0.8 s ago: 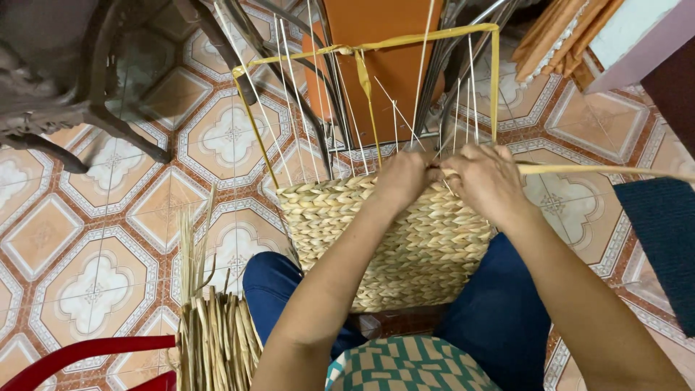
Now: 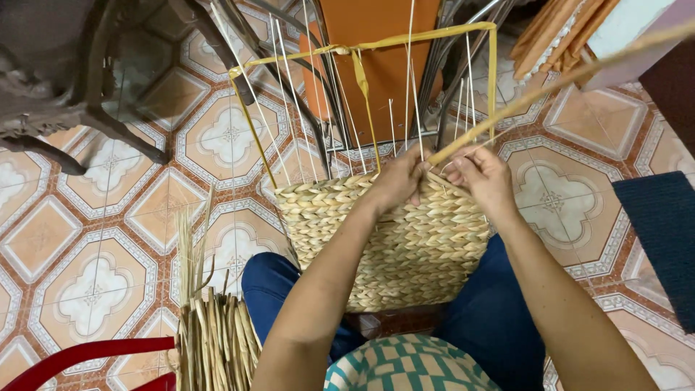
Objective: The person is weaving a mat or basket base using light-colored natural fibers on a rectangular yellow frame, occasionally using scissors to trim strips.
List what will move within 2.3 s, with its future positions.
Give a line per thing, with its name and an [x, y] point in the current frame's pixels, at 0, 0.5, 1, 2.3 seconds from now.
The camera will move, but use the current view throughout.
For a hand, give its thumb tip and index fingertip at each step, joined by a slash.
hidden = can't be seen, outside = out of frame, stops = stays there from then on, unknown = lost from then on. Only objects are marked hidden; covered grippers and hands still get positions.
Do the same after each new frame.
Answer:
long tan fiber strip: [548, 90] [579, 186] [578, 180] [576, 247]
left hand: [429, 164]/[433, 163] [441, 167]/[443, 164] [432, 166]/[432, 149] [444, 164]/[443, 164]
right hand: [457, 160]/[453, 159] [461, 171]/[469, 159] [465, 169]/[478, 168] [468, 169]/[476, 152]

